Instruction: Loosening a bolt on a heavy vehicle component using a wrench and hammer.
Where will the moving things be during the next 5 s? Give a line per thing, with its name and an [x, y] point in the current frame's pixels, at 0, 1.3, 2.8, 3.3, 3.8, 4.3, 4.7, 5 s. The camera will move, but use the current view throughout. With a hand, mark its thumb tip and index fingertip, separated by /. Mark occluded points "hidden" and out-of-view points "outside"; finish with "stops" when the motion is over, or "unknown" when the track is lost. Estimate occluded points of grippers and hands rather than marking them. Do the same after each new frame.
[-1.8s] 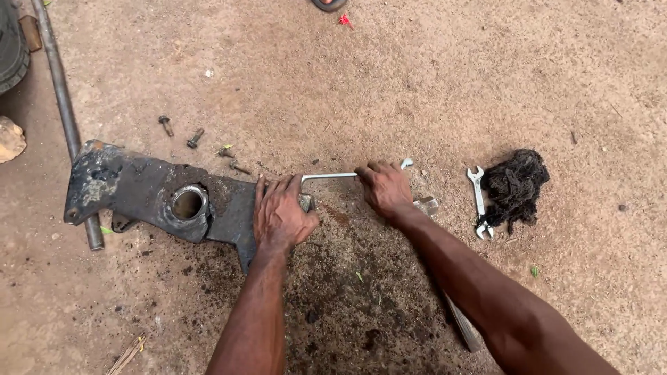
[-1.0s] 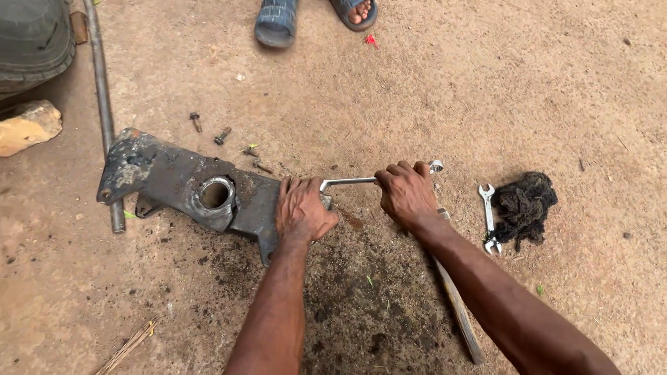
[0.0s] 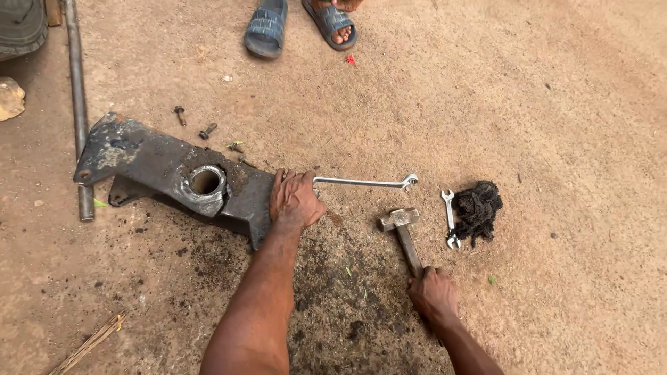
wooden-handled hammer: [411, 255] [518, 141] [424, 204] stops
left hand: [311, 204]/[310, 173] [315, 201]/[307, 172] [308, 211]/[303, 185] [304, 215]/[299, 178] [310, 210]/[299, 179] [306, 208]/[299, 183] [306, 209]/[295, 181] [303, 208]/[293, 185]
right hand: [414, 269]/[424, 280] [518, 181]/[490, 189] [385, 221]/[400, 209] [347, 201]/[344, 203] [355, 184]/[363, 193] [361, 185]/[363, 192] [354, 177]/[363, 184] [353, 179]/[362, 188]

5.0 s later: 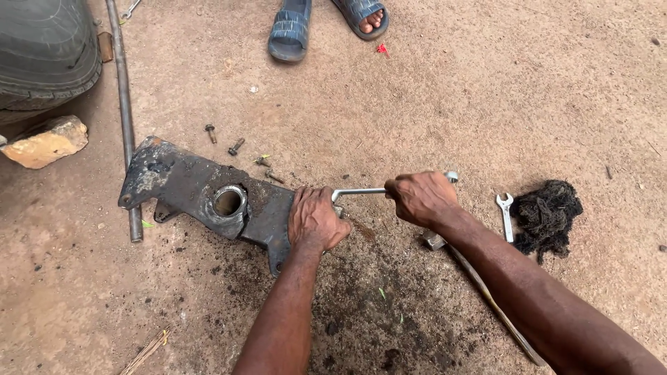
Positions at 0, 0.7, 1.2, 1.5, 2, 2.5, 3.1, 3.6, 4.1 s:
long silver ring wrench: [392, 190] [391, 195] [385, 204] stops
wooden-handled hammer: [475, 277] [475, 277] [484, 271] [476, 270] [477, 271] [440, 269] [440, 263] [505, 280] [491, 275]
heavy dark steel bracket with round hole: [228, 202] [227, 199] [233, 194] [236, 195] [239, 192] [240, 186] [234, 190] [233, 194] [228, 197]
left hand: [337, 221]/[327, 195] [336, 221]/[329, 192] [339, 221]/[337, 186] [347, 219]/[333, 185] [346, 219]/[337, 180] [345, 213]/[337, 182] [343, 210]/[335, 190] [339, 213]/[334, 194] [339, 217]/[330, 194]
right hand: [391, 187]/[402, 195] [389, 199]/[389, 191] [480, 288]/[495, 282] [477, 284]/[490, 285] [494, 281]/[467, 288] [446, 252]/[440, 268] [469, 253]/[450, 268] [500, 287]/[510, 301] [385, 214]/[385, 212]

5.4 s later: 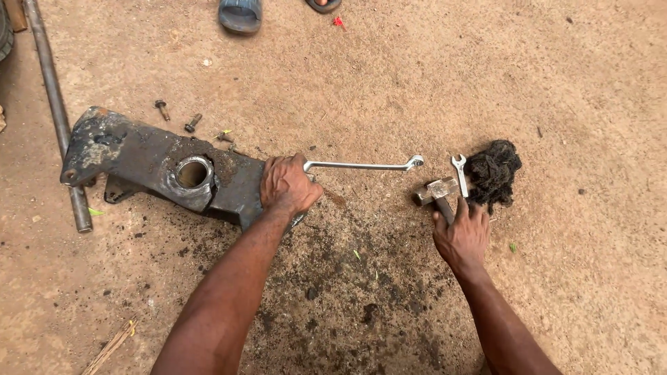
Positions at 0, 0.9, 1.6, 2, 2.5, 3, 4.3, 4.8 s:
long silver ring wrench: [363, 166] [363, 166] [363, 166] [363, 166] [363, 166] [357, 180] stops
wooden-handled hammer: [449, 219] [479, 166] [594, 119] [431, 231] [454, 240] [448, 241] [464, 245] [448, 209]
right hand: [436, 211]/[456, 197] [507, 175]/[466, 192] [610, 115]/[538, 139] [427, 219]/[419, 234] [447, 240]/[466, 241] [362, 184]/[361, 188] [458, 254]/[473, 256] [454, 211]/[433, 227]

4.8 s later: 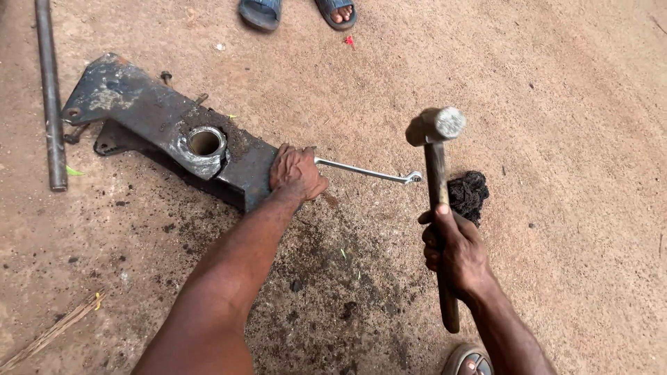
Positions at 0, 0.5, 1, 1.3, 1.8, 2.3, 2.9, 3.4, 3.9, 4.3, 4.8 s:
long silver ring wrench: [367, 172] [367, 172] [367, 172] [367, 172] [367, 172] [367, 172] [380, 162] [389, 161] [378, 180] stops
wooden-handled hammer: [440, 208] [577, 165] [419, 268] [593, 187] [465, 245] [437, 240] [439, 226] [439, 226] [431, 260] [443, 275] [432, 215]
right hand: [442, 212]/[421, 226] [512, 153]/[493, 176] [425, 256]/[412, 270] [655, 184]/[581, 185] [460, 236]/[449, 249] [418, 242]/[438, 231] [364, 172]/[366, 180] [364, 175]/[365, 173] [430, 265]/[441, 259] [441, 266]/[429, 274] [433, 207]/[426, 229]

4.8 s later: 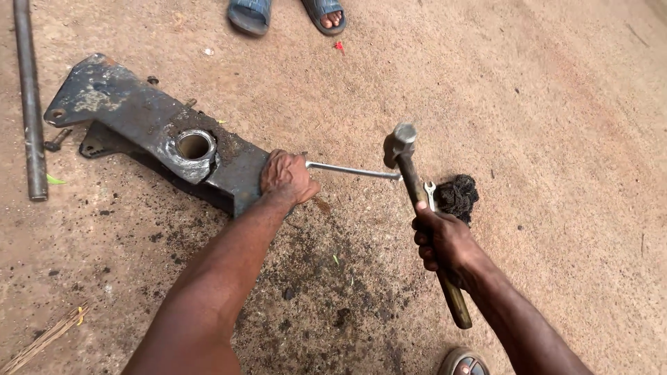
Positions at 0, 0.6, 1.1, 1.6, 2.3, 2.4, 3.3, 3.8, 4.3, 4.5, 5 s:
long silver ring wrench: [360, 171] [360, 171] [360, 171] [360, 171] [360, 171] [360, 171] [360, 171] [360, 171] [402, 119] [404, 107] [388, 124]
wooden-handled hammer: [425, 217] [438, 242] [542, 168] [446, 278] [426, 282] stops
heavy dark steel bracket with round hole: [193, 147] [202, 156] [192, 136] [201, 142] [184, 150] [183, 151] [232, 179] [225, 167] [217, 174] [218, 172] [223, 173]
left hand: [309, 182]/[298, 175] [313, 187]/[306, 175] [305, 184]/[301, 174] [299, 189]/[298, 177] [107, 115]/[124, 148] [110, 118]/[131, 148] [175, 174]/[182, 208] [341, 187]/[312, 149] [324, 187]/[302, 143] [328, 185]/[303, 150] [332, 180]/[310, 157]
right hand: [425, 209]/[419, 230] [436, 227]/[427, 244] [472, 212]/[454, 228] [446, 272]/[439, 289] [291, 200]/[269, 219] [277, 200]/[266, 218] [354, 190]/[349, 206] [374, 186]/[385, 172] [344, 153]/[341, 157] [348, 141]/[344, 148] [355, 146]/[352, 152]

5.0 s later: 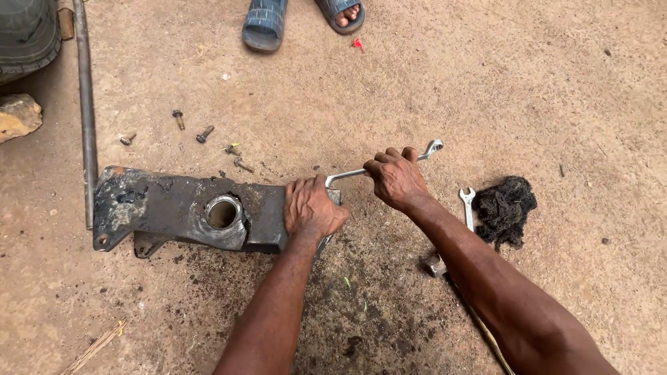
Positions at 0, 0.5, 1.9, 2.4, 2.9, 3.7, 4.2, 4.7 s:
long silver ring wrench: [382, 167] [369, 184] [369, 184] [369, 184] [369, 184] [369, 184] [369, 184] [389, 162]
wooden-handled hammer: [468, 310] [478, 312] [502, 167] [522, 132] [418, 275] [435, 228] [428, 219] [428, 219]
right hand: [370, 167]/[368, 172] [467, 290]/[488, 296] [522, 118]/[491, 148] [560, 132]/[514, 156] [419, 253]/[405, 273] [445, 215]/[433, 235] [406, 216]/[429, 201] [361, 170]/[368, 177]

